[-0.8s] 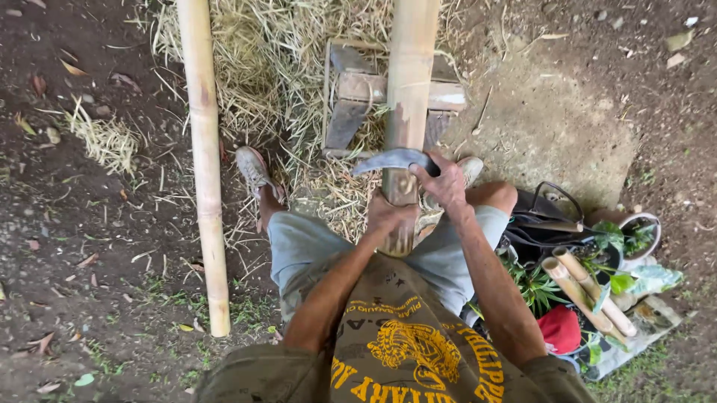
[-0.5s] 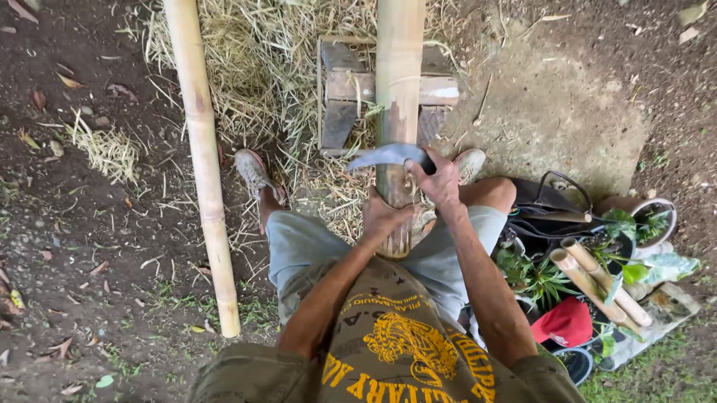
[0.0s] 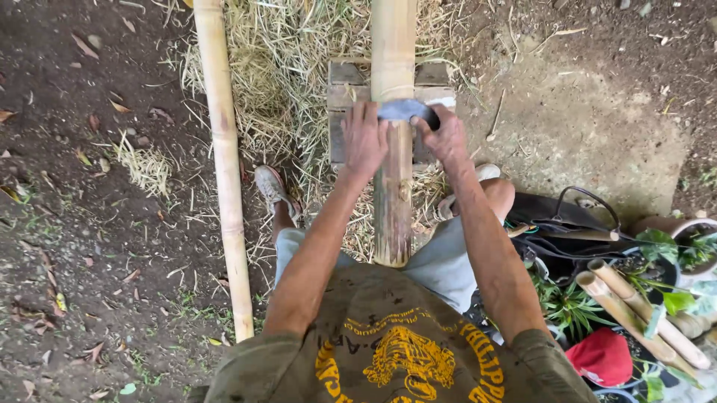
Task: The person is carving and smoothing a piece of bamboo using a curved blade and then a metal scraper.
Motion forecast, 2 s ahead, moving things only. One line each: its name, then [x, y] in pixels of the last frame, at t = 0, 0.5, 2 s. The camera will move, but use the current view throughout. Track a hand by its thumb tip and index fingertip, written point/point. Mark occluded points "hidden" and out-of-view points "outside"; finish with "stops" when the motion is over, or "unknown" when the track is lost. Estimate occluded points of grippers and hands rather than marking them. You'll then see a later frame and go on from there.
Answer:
curved metal blade: [403, 109] [397, 74] [383, 85]
left hand: [385, 121]/[374, 103] [375, 79]/[371, 68] [363, 94]/[356, 82]
right hand: [412, 121]/[426, 111] [404, 85]/[422, 79] [392, 93]/[410, 86]

